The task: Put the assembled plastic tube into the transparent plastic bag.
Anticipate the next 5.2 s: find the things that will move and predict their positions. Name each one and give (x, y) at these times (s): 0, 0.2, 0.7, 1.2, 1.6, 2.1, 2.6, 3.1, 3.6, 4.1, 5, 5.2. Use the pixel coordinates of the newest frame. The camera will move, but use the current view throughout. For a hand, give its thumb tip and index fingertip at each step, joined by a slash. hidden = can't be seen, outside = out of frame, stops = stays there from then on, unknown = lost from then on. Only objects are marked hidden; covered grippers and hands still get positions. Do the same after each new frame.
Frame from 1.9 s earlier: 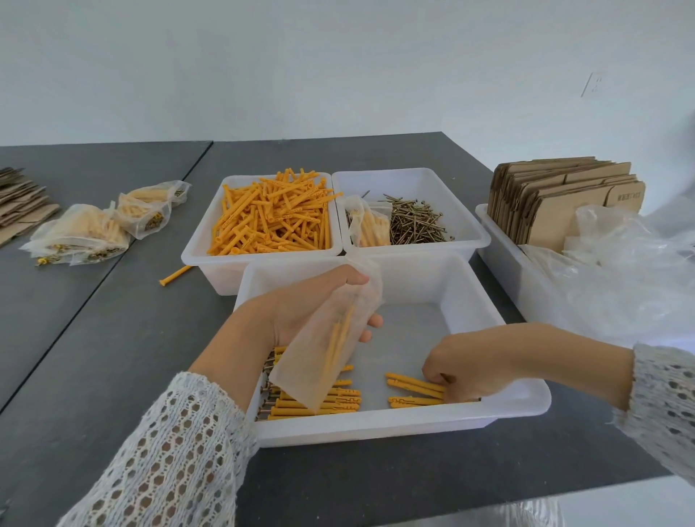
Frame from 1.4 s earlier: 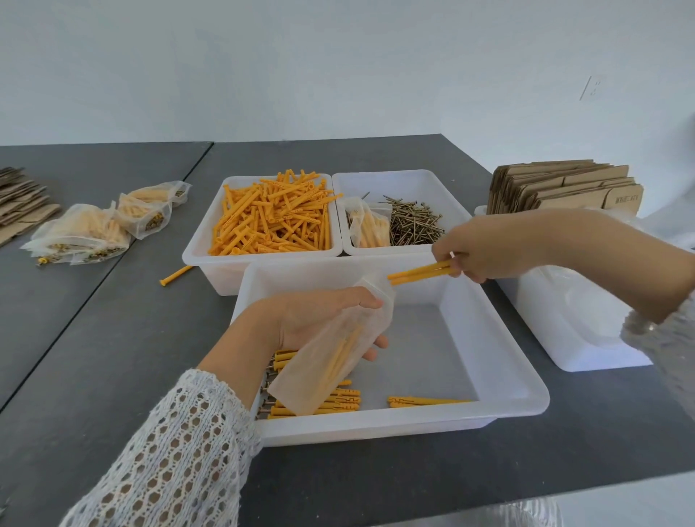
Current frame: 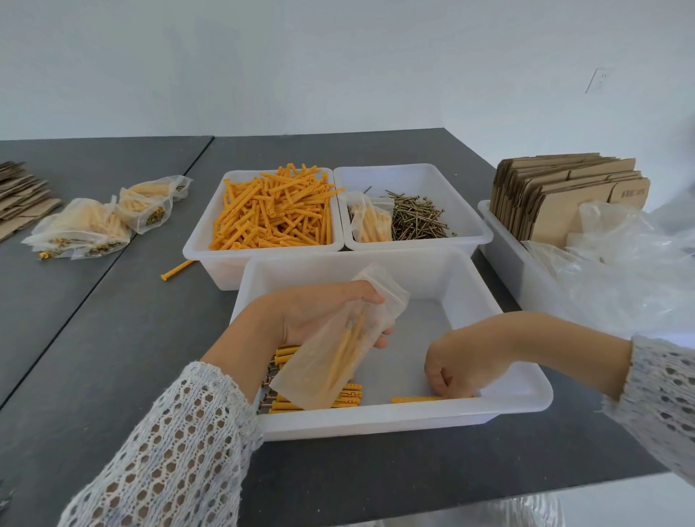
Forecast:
transparent plastic zip bag: (340, 341) (339, 341) (338, 340) (334, 340) (334, 342) (337, 341) (337, 333) (335, 333) (336, 330) (336, 337) (331, 326) (332, 329)
pair of yellow tubes with screws: (426, 400) (424, 400) (426, 400) (424, 342) (417, 255) hidden hidden hidden hidden hidden hidden hidden
pair of yellow tubes with screws: hidden hidden hidden (431, 400) (431, 400) (431, 400) (433, 408) (436, 417) (433, 405) (408, 251) hidden hidden
left hand: (386, 301)/(396, 314) (385, 298)/(395, 312) (382, 298)/(392, 315) (375, 293)/(384, 318) (378, 299)/(391, 316) (384, 298)/(400, 314) (372, 282)/(384, 298) (373, 281)/(384, 303) (372, 280)/(384, 301) (381, 297)/(392, 312) (363, 277)/(377, 284) (365, 283)/(375, 285)
right hand: (438, 394)/(443, 398) (445, 395)/(444, 398) (444, 410)/(444, 410) (435, 338)/(445, 346) (432, 240)/(438, 256) (390, 263)/(370, 279) (442, 404)/(437, 419) (444, 418)/(443, 422) (435, 404)/(450, 417) (421, 235)/(424, 259) (426, 472)/(410, 435) (421, 430)/(421, 400)

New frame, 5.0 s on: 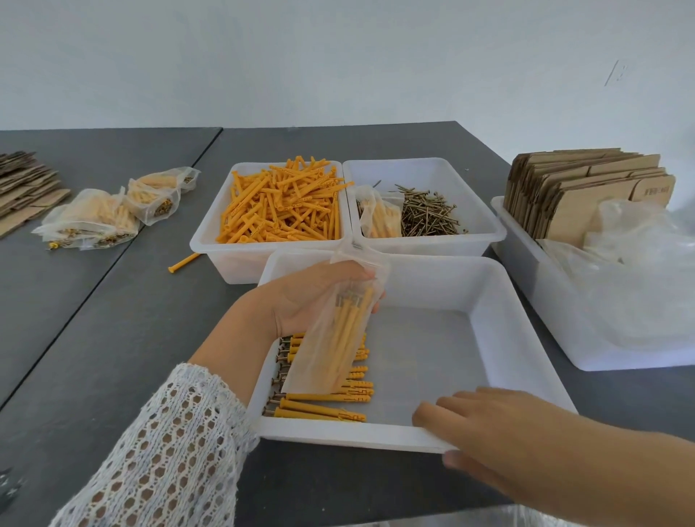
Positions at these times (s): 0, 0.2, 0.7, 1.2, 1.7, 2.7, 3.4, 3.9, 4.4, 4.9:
transparent plastic zip bag: (339, 324) (339, 326) (334, 308) (329, 325) (332, 328) (292, 272) (283, 268) (319, 297) (303, 273) (249, 244)
large white plastic tray: (406, 351) (393, 340) (393, 335) stops
yellow tube with screw: hidden hidden hidden (441, 335) (355, 282) hidden hidden hidden hidden hidden
yellow tube with screw: hidden hidden hidden hidden hidden hidden (342, 271) (352, 205) hidden hidden
left hand: (373, 274)/(386, 281) (374, 280)/(384, 282) (359, 257)/(374, 263) (363, 271)/(380, 287) (371, 278)/(386, 292) (293, 222)/(304, 226) (292, 217)/(297, 229) (346, 252)/(359, 253) (310, 220)/(331, 232) (238, 197)/(250, 209)
right hand: (435, 476)/(418, 437) (431, 433)/(430, 402) (439, 386)/(432, 411) (452, 331)/(455, 343) (367, 241)/(363, 258) (306, 332)/(317, 315) (333, 264)/(343, 273) (352, 195)/(340, 217) (357, 240)/(349, 258) (302, 338)/(313, 316)

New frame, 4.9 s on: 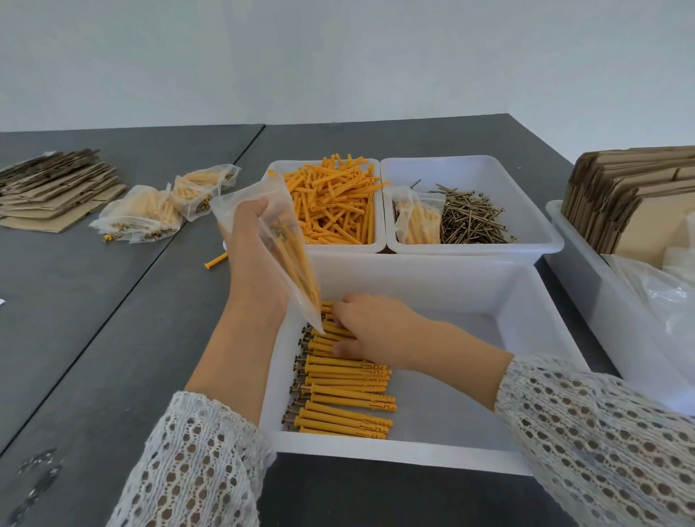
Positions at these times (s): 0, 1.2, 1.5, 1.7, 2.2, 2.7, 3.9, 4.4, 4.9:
transparent plastic zip bag: (277, 248) (275, 247) (276, 247) (278, 248) (332, 282) (350, 300) (299, 260) (291, 256) (339, 289)
small bunch of yellow tubes with screws: hidden (375, 319) (378, 348) (382, 347) (424, 196) (367, 219) hidden hidden hidden
small bunch of yellow tubes with screws: hidden hidden hidden hidden (371, 330) (371, 330) (345, 326) (376, 308) (423, 183)
left hand: (267, 200)/(280, 211) (256, 200)/(280, 213) (261, 199)/(283, 212) (264, 198)/(288, 209) (344, 227)/(360, 246) (380, 254)/(392, 259) (298, 210)/(311, 217) (281, 206)/(301, 210) (356, 237)/(374, 246)
right hand: (328, 346)/(340, 323) (360, 316)/(380, 313) (387, 340)/(378, 345) (389, 345)/(395, 343) (422, 174)/(406, 199) (356, 208)/(373, 242) (352, 322)/(356, 321) (371, 312)/(385, 312) (417, 180)/(412, 190)

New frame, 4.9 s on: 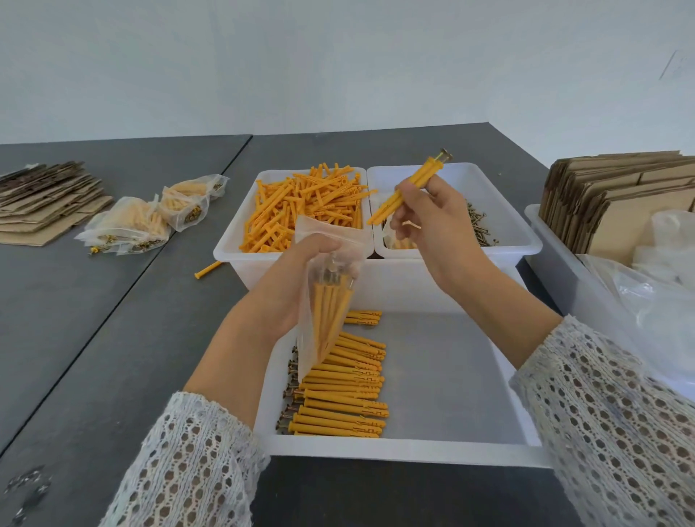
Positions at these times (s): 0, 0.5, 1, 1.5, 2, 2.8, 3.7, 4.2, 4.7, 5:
transparent plastic zip bag: (329, 293) (329, 299) (328, 298) (297, 266) (281, 261) (301, 275) (344, 311) (282, 259) (269, 257) (272, 256)
small bunch of yellow tubes with screws: (407, 190) (341, 249) (334, 284) hidden hidden hidden hidden hidden hidden hidden
pair of yellow tubes with screws: (358, 341) (358, 341) (358, 341) (358, 341) (335, 338) (387, 216) (355, 307) hidden hidden hidden
pair of yellow tubes with screws: hidden hidden hidden hidden hidden (352, 357) (352, 357) (352, 357) (329, 352) (353, 345)
left hand: (345, 243)/(362, 251) (353, 253)/(367, 249) (353, 252)/(363, 246) (292, 217)/(310, 228) (272, 215)/(280, 216) (296, 224)/(319, 230) (375, 269)/(389, 258) (264, 210)/(279, 220) (246, 213)/(259, 224) (241, 214)/(260, 221)
right hand: (401, 188)/(397, 197) (343, 223)/(366, 259) (343, 216)/(340, 249) (373, 262)/(364, 280) (339, 332)/(347, 331) (385, 201)/(379, 218) (354, 209)/(358, 254) (356, 286)/(363, 305) (329, 353)/(345, 347) (340, 340)/(358, 340)

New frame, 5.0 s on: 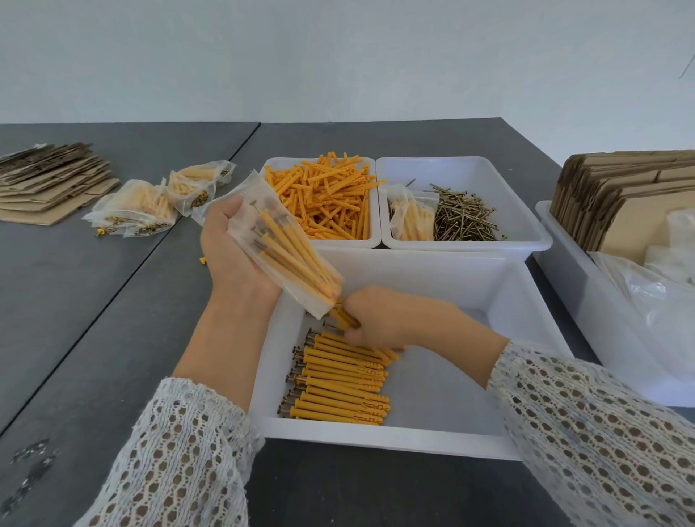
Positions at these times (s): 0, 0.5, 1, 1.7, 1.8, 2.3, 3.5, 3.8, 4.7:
transparent plastic zip bag: (279, 241) (329, 297) (339, 303) (331, 297) (326, 290) (321, 288) (340, 305) (340, 307) (338, 311)
pair of yellow tubes with screws: (359, 330) (414, 186) (357, 225) hidden hidden hidden hidden hidden hidden
pair of yellow tubes with screws: hidden (372, 342) (372, 342) (372, 342) (372, 342) hidden (378, 202) (368, 211) (347, 309)
left hand: (249, 197)/(269, 205) (345, 252)/(369, 247) (365, 265)/(377, 261) (349, 248)/(366, 234) (340, 245)/(359, 239) (329, 238)/(352, 238) (362, 270)/(378, 259) (370, 272)/(387, 267) (370, 272)/(382, 255)
right hand: (343, 329)/(362, 330) (404, 172)/(413, 190) (342, 221)/(346, 236) (402, 209)/(389, 233) (386, 250)/(382, 274) (340, 328)/(353, 328) (369, 186)/(361, 205) (351, 205)/(347, 220) (338, 232)/(347, 242)

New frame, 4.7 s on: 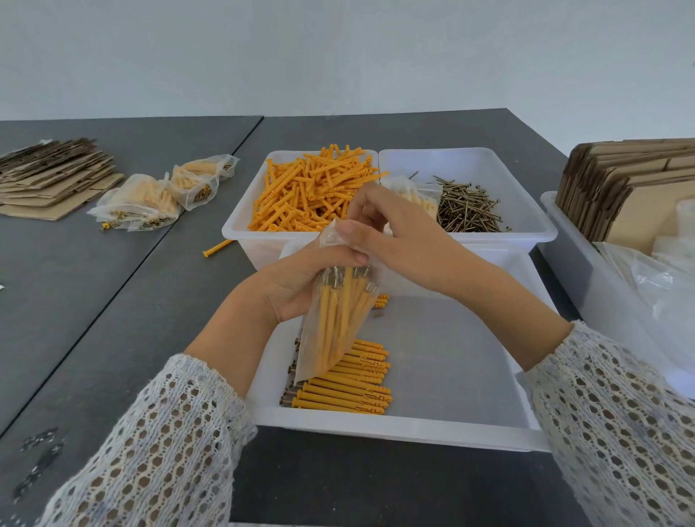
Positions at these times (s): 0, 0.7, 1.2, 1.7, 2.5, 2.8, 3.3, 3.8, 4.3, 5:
transparent plastic zip bag: (339, 302) (366, 301) (468, 327) (450, 281) (453, 279) (454, 279) (454, 278) (450, 282) stops
left hand: (371, 263)/(383, 246) (394, 256)/(423, 239) (470, 315)/(492, 285) (447, 266)/(457, 247) (415, 232)/(417, 236) (409, 228)/(410, 230) (412, 226)/(411, 232) (424, 236)/(426, 237) (426, 234)/(429, 234) (430, 236)/(435, 235)
right hand: (338, 223)/(347, 233) (393, 280)/(393, 260) (486, 276)/(510, 281) (498, 252)/(523, 249) (512, 245)/(517, 253) (515, 244)/(516, 253) (500, 245)/(500, 249) (498, 242)/(499, 251) (483, 244)/(482, 246) (474, 241)/(473, 244)

